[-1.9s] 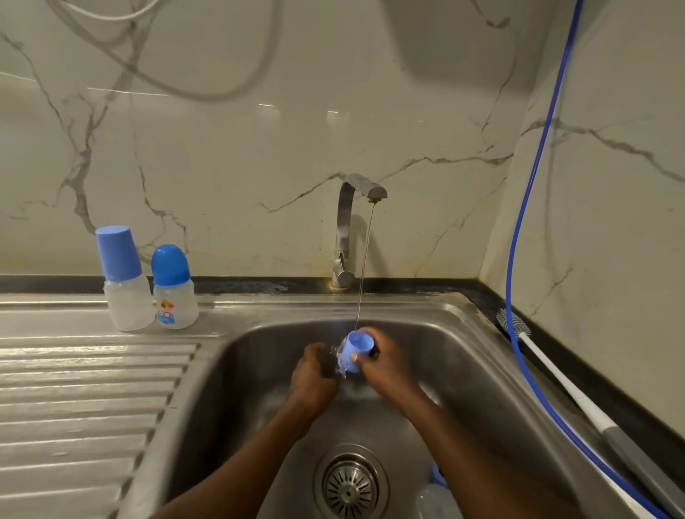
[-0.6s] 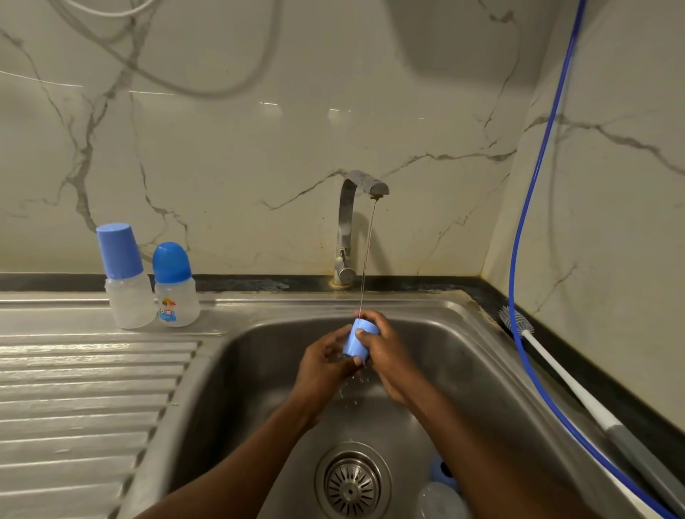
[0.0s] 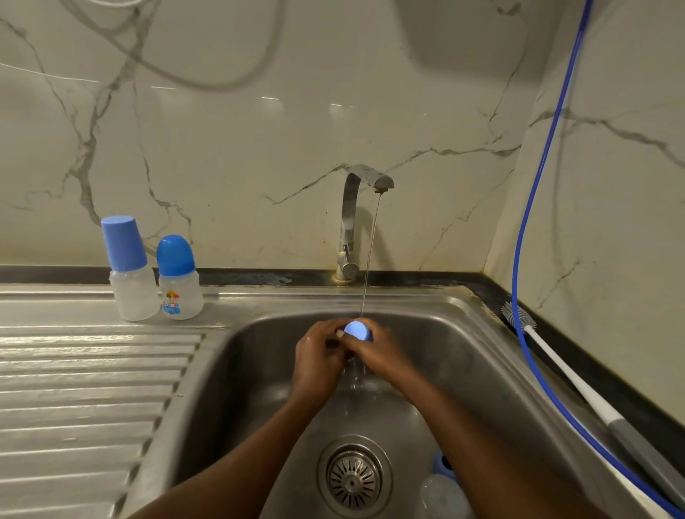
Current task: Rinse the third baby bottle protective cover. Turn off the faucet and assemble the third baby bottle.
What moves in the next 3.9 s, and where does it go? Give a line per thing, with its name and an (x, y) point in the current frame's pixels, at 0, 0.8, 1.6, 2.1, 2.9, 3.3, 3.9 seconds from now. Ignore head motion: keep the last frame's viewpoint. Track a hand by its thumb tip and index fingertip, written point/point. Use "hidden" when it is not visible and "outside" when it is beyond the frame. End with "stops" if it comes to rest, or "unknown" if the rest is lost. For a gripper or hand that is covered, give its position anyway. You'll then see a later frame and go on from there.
light blue bottle cover: (358, 333) (423, 403) (409, 442) stops
left hand: (342, 345)/(348, 321) (347, 368)/(341, 340) (336, 355)/(329, 326) (336, 355)/(332, 332) (340, 363)/(338, 343) (352, 366)/(357, 313) (424, 466)/(443, 430)
right hand: (336, 330)/(346, 323) (419, 411)/(423, 397) (400, 268)/(388, 262) (339, 253)/(347, 251) (357, 263)/(368, 255) (409, 348)/(399, 346) (465, 466)/(484, 476)

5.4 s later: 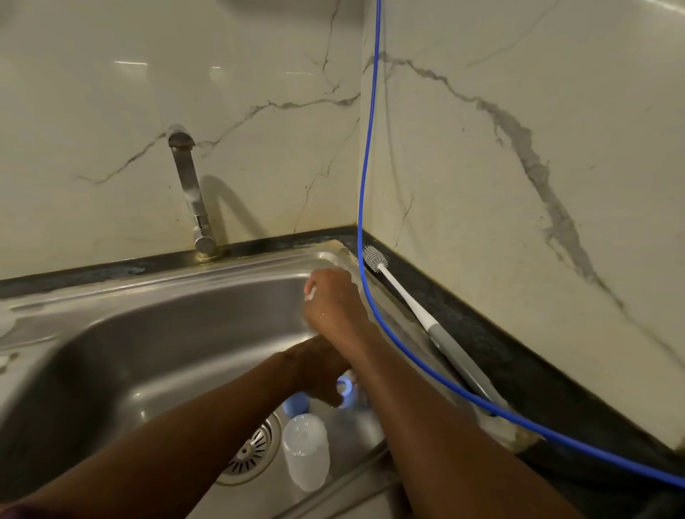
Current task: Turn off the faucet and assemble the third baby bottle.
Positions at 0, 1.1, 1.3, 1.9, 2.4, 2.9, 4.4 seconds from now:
blue bottle screw ring: (345, 390) (187, 338) (191, 324) (184, 312) (192, 325) (196, 314) (221, 341)
clear bottle nipple: hidden (243, 318) (224, 303) hidden hidden (181, 322) (205, 330)
left hand: (345, 401)/(348, 373) (192, 349)/(188, 326) (191, 339)/(184, 317) (178, 327)/(180, 310) (182, 334)/(182, 333) (185, 316)/(173, 322) (205, 335)/(201, 307)
right hand: (311, 294)/(309, 285) (249, 317)/(228, 310) (230, 300)/(234, 300) (203, 312)/(190, 314) (181, 344)/(180, 301) (196, 322)/(185, 296) (210, 362)/(217, 324)

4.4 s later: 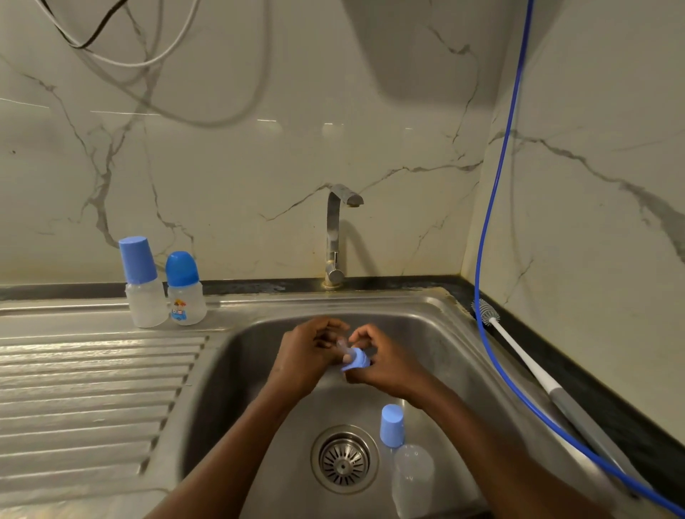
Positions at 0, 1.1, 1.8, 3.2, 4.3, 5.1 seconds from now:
blue bottle screw ring: (356, 360) (402, 335) (393, 337) (361, 342) (366, 351) (371, 340)
clear bottle nipple: (345, 348) (400, 326) (396, 328) (379, 340) (381, 353) hidden
clear baby bottle body: (412, 480) (412, 480) (323, 374) (325, 343) (330, 348) (335, 336)
left hand: (344, 352)/(346, 329) (409, 508)/(443, 458) (318, 387)/(319, 356) (311, 351)/(316, 324) (317, 354)/(326, 329) (322, 346)/(327, 320)
right hand: (344, 376)/(350, 345) (389, 330)/(398, 325) (377, 344)/(390, 330) (362, 348)/(359, 328) (363, 334)/(358, 348) (369, 323)/(366, 342)

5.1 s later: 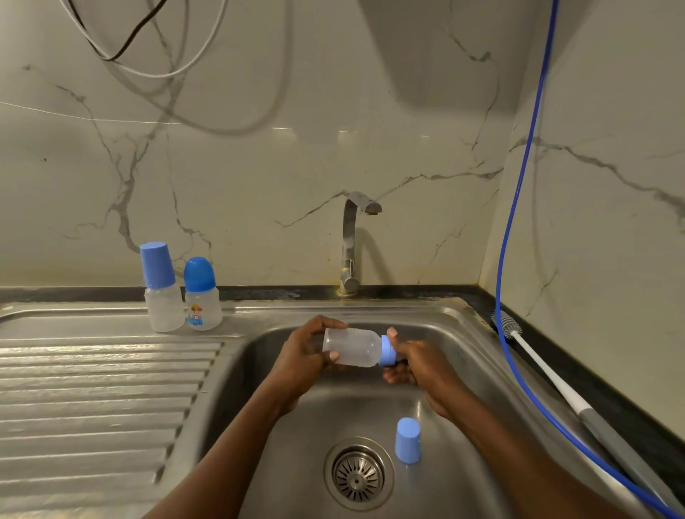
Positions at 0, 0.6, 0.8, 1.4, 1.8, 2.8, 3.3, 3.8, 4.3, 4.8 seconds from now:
light blue bottle cover: (408, 440) (408, 440) (408, 440) (393, 361) (389, 387) (376, 347) (384, 350) (372, 347) (256, 271) (64, 281)
blue bottle screw ring: (387, 351) (388, 348) (383, 351) (338, 336) (337, 339) (353, 346) hidden hidden hidden hidden
clear baby bottle body: (352, 347) (354, 344) (348, 345) (307, 336) (305, 337) (321, 343) (335, 343) (331, 354) (262, 323) (97, 325)
left hand: (338, 356)/(343, 329) (338, 352)/(343, 326) (333, 352)/(338, 326) (299, 341)/(298, 318) (288, 336)/(287, 311) (305, 337)/(309, 318) (322, 340)/(326, 319) (343, 368)/(329, 326) (278, 315)/(255, 287) (95, 328)/(76, 299)
right hand: (386, 333)/(382, 352) (387, 340)/(378, 336) (387, 335)/(379, 340) (391, 377)/(388, 365) (384, 395)/(380, 370) (380, 364)/(383, 338) (393, 348)/(392, 341) (387, 329)/(384, 336) (373, 309)/(380, 302) (324, 305)/(336, 290)

